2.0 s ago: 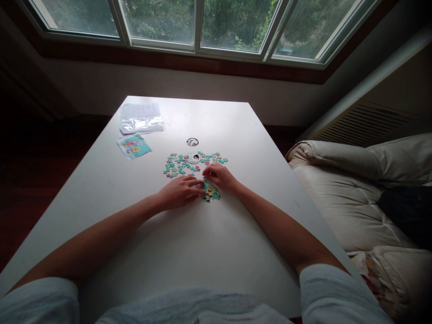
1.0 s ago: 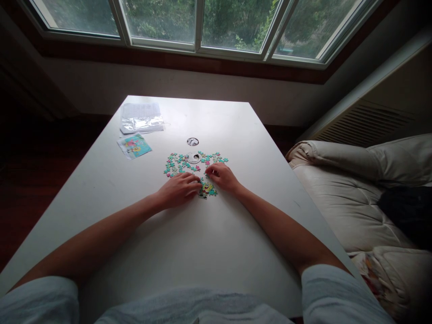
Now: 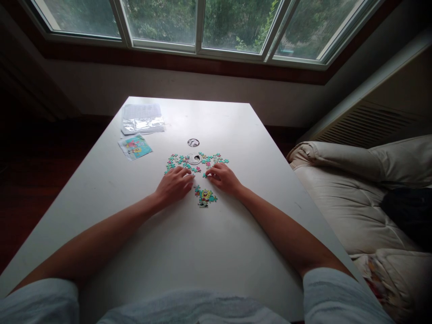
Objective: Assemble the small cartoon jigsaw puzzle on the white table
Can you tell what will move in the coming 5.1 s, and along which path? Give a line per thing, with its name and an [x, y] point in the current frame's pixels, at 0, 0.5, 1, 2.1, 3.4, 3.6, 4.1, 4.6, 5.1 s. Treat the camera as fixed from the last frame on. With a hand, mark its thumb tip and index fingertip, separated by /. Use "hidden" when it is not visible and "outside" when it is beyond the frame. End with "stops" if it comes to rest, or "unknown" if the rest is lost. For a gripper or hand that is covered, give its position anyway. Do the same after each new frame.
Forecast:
small turquoise jigsaw piece: [205, 175] [206, 175] [206, 174] [198, 178] [204, 177] [205, 176] [203, 177] [201, 186] [201, 186]
left hand: [191, 182]/[194, 179] [188, 176]/[190, 177] [187, 178]/[190, 176] [195, 180]/[192, 180] [195, 193]/[199, 194] stops
right hand: [210, 177]/[207, 177] [210, 177]/[207, 177] [209, 177]/[206, 177] [204, 180]/[201, 177] [206, 179]/[205, 177] [205, 179]/[207, 176] [206, 175]/[207, 174] [202, 184]/[202, 184] [202, 185]/[201, 185]

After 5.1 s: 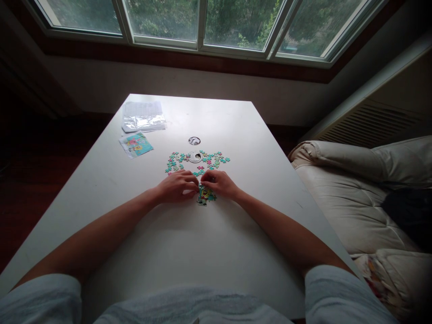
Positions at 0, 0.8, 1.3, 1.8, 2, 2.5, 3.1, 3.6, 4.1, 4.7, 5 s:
partly assembled cartoon puzzle section: [205, 195] [205, 196] [206, 195] [208, 195] [208, 192] [211, 193] [211, 193] [210, 193] [206, 191] [202, 178] [201, 177]
small turquoise jigsaw piece: [202, 184] [202, 184] [212, 168] [216, 172] [215, 173] [205, 180] [204, 181] [205, 178] [217, 164] hidden hidden
left hand: [196, 193]/[200, 194] [196, 193]/[200, 193] [197, 193]/[202, 193] [202, 206]/[210, 201] [203, 204]/[209, 198] [205, 203]/[210, 201] [206, 203]/[210, 201] [205, 203]/[209, 201] [201, 201]/[203, 197] [197, 188]/[202, 185] [192, 179]/[199, 178]
right hand: [203, 183]/[202, 183] [202, 184]/[202, 183] [215, 170]/[212, 171] [217, 174]/[217, 173] [216, 175]/[216, 174] [208, 179]/[207, 179] [206, 179]/[206, 180] [207, 177]/[208, 179] [219, 166]/[215, 165] [216, 168]/[212, 166] [217, 168]/[214, 168]

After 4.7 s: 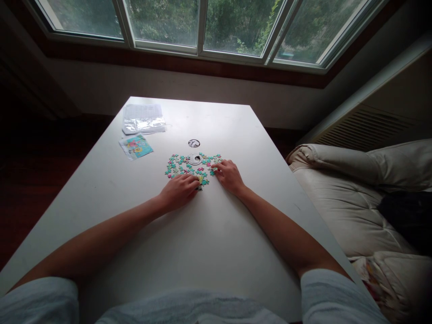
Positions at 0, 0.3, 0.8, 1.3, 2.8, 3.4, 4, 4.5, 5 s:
left hand: [196, 191]/[201, 187] [192, 182]/[199, 180] [191, 179]/[196, 179] [193, 184]/[198, 180] [192, 183]/[196, 178] [190, 178]/[192, 178] [193, 185]/[193, 185] stops
right hand: [215, 171]/[211, 169] [216, 171]/[213, 171] [219, 170]/[215, 172] [221, 169]/[216, 168] [216, 177]/[216, 175] [203, 181]/[199, 183] [202, 186]/[199, 187] stops

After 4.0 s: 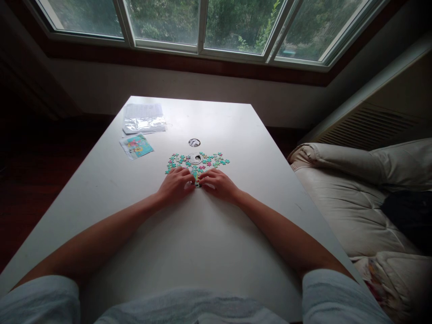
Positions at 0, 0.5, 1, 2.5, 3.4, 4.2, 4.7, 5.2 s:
partly assembled cartoon puzzle section: [197, 180] [197, 180] [197, 180] [200, 189] stops
left hand: [194, 185]/[194, 185] [192, 185]/[194, 185] [192, 186]/[193, 186] [186, 168]/[181, 153] [187, 173]/[191, 160] [189, 165]/[190, 159] [189, 163]/[190, 163] [191, 166]/[193, 166]
right hand: [203, 186]/[200, 186] [204, 185]/[200, 186] [203, 185]/[200, 187] [206, 172]/[208, 155] [202, 170]/[201, 164] [202, 167]/[200, 160] [198, 168]/[195, 163] [199, 167]/[196, 165]

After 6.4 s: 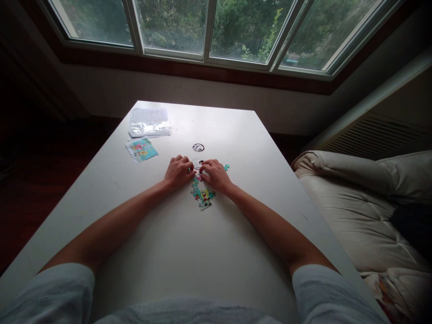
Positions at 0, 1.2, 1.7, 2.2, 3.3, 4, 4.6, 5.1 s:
partly assembled cartoon puzzle section: [203, 195] [209, 190] [210, 190] [208, 191] stops
smaller bunch of loose turquoise puzzle pieces: [214, 173] [225, 169] stops
turquoise patterned jigsaw piece: hidden [211, 168] [211, 166] [203, 172] [203, 178] [205, 183] [204, 183] hidden
left hand: [196, 172]/[193, 172] [207, 207]/[209, 198] [207, 203]/[209, 196] [200, 176]/[200, 176] [198, 181]/[201, 180] [200, 192]/[201, 192] stops
right hand: [201, 175]/[199, 172] [211, 174]/[210, 171] [214, 167]/[211, 164] [207, 174]/[207, 172] [207, 179]/[209, 181] [208, 190]/[212, 189] stops

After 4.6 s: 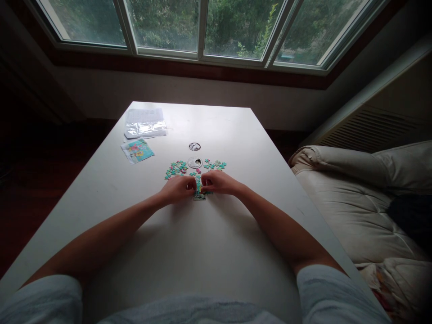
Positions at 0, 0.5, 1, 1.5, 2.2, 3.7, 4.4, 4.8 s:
pink and turquoise jigsaw piece: hidden hidden [199, 171] [199, 171] [199, 171] [199, 177] stops
left hand: [194, 190]/[195, 190] [194, 190]/[196, 193] [196, 203]/[195, 199] [197, 205]/[195, 200] [200, 215]/[198, 205] [204, 217]/[210, 202] stops
right hand: [204, 190]/[206, 187] [203, 190]/[205, 187] [206, 173]/[208, 174] [216, 165]/[213, 166] [212, 167]/[212, 166] [201, 180]/[200, 180] [199, 180]/[197, 180] [198, 180]/[196, 180]

